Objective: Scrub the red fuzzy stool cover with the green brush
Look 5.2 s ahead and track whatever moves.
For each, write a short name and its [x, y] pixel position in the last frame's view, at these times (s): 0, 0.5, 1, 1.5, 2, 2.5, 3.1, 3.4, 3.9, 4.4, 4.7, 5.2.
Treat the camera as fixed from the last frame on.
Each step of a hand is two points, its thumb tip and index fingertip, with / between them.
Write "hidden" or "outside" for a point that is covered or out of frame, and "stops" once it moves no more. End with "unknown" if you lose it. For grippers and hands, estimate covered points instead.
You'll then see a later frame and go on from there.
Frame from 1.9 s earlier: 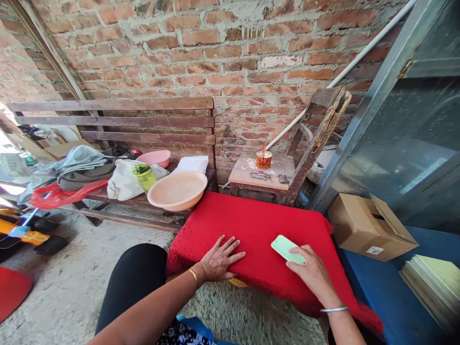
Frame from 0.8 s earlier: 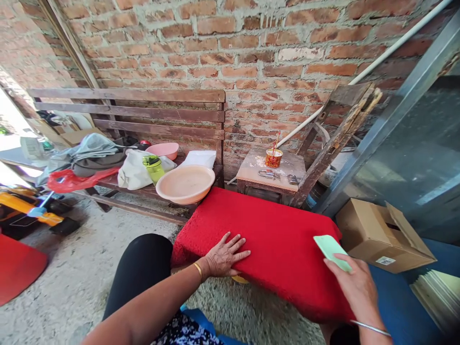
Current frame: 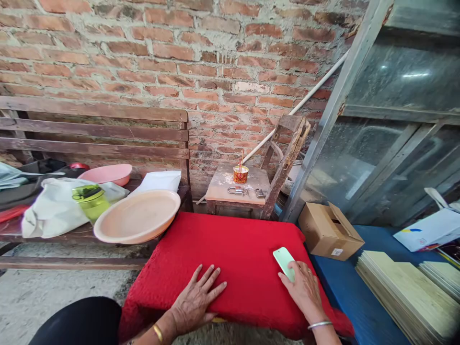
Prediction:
green scrub brush: [286, 263] [248, 250] [254, 255] [211, 260] [223, 251] [254, 251] [243, 241] [227, 234] [249, 236] [206, 225] [241, 228] [235, 234]
left hand: [211, 313]/[226, 284] [198, 269]/[202, 253] [189, 268]/[188, 252] [188, 276]/[190, 254] [181, 274]/[185, 255] unknown
right hand: [283, 272]/[287, 269] [246, 258]/[248, 252] [250, 260]/[252, 255] [212, 272]/[213, 261] [221, 264]/[224, 253] [247, 260]/[249, 251] [241, 251]/[242, 244] [224, 243]/[227, 236] [243, 240]/[248, 237] [204, 233]/[207, 227] [238, 234]/[241, 230] [234, 242]/[236, 237]

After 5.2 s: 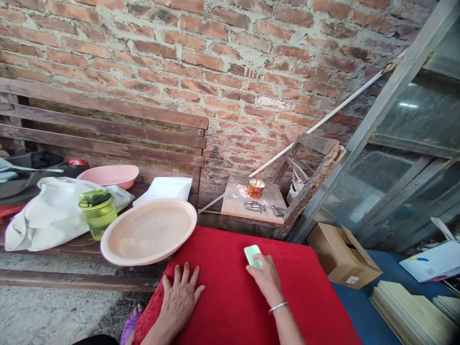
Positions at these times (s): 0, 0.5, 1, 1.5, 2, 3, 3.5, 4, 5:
green scrub brush: [254, 257] [267, 266] [257, 267] [207, 244] [280, 247] [298, 298] [298, 298] [297, 295] [304, 292]
left hand: [197, 285]/[197, 267] [179, 293]/[181, 272] [182, 294]/[183, 272] [180, 295]/[182, 273] [178, 292]/[181, 275] [178, 286]/[181, 274] [178, 285]/[181, 273] [182, 287]/[182, 273] [183, 290]/[183, 273]
right hand: [252, 266]/[254, 260] [261, 271]/[265, 267] [252, 274]/[255, 268] [207, 255]/[209, 246] [277, 251]/[279, 247] [300, 260]/[302, 249] [302, 247]/[302, 236] [291, 304]/[294, 291] [296, 293]/[298, 291]

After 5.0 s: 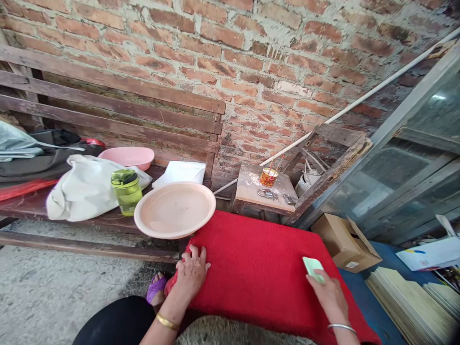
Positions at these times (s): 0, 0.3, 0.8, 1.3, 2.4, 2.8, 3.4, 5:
green scrub brush: [314, 270] [248, 263] [346, 279] [235, 256] [225, 245] [226, 245] [218, 238] [279, 225]
left hand: [203, 262]/[202, 249] [202, 262]/[202, 249] [202, 261]/[201, 249] [204, 263]/[203, 249] outside unknown
right hand: [306, 271]/[307, 270] [252, 275]/[251, 265] [338, 275]/[346, 275] [236, 269]/[235, 258] [223, 251]/[226, 244] [223, 251]/[225, 244] [218, 246]/[218, 238] [278, 231]/[279, 227]

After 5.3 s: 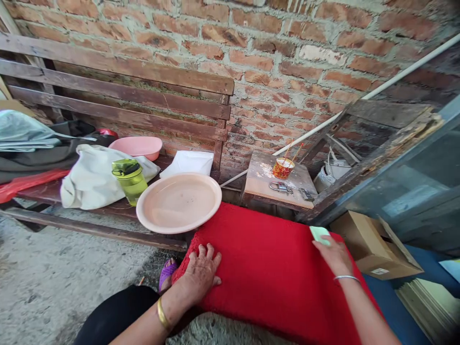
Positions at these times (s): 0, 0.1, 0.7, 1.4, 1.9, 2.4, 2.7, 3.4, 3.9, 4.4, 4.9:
green scrub brush: [321, 237] [287, 229] [329, 249] [297, 245] [266, 245] [246, 253] [232, 259] [248, 270] [214, 289] [284, 304] [287, 320]
left hand: [218, 280]/[219, 255] [218, 277]/[219, 256] [212, 263]/[215, 248] [206, 261]/[208, 243] [201, 255]/[202, 237] [203, 257]/[203, 239] [203, 259]/[204, 237] [205, 259]/[205, 240] stops
right hand: [315, 239]/[319, 237] [285, 236]/[287, 230] [323, 248]/[326, 247] [296, 252]/[296, 247] [267, 255]/[267, 245] unknown

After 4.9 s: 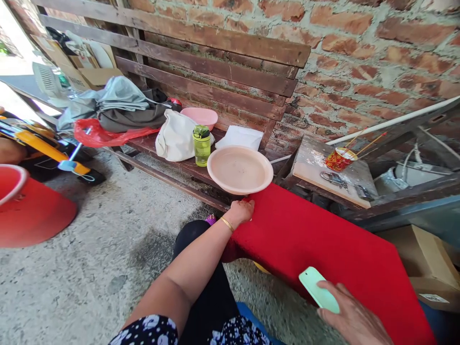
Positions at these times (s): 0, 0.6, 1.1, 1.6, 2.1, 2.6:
green scrub brush: [319, 289] [282, 251] [290, 255] [290, 269] [338, 302] [373, 323]
right hand: [323, 304]/[315, 282] [291, 262]/[280, 249] [300, 269]/[289, 253] [299, 291]/[288, 267] [350, 329]/[341, 304] [373, 344]/[368, 321]

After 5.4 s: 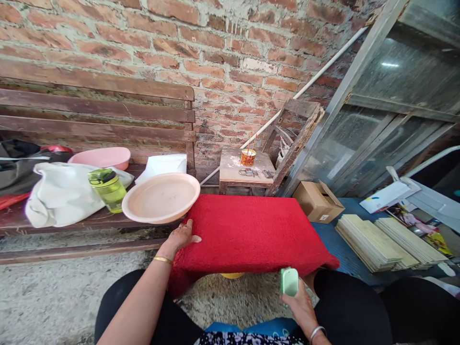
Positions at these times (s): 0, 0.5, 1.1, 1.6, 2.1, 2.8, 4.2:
green scrub brush: [290, 283] [272, 290] [284, 285] [284, 285] [273, 287] [273, 293] [275, 292]
right hand: [286, 293]/[288, 284] [282, 303]/[277, 291] [297, 293]/[290, 277] [297, 292]/[291, 276] [287, 295]/[278, 279] [287, 299]/[277, 285] [283, 296]/[278, 285]

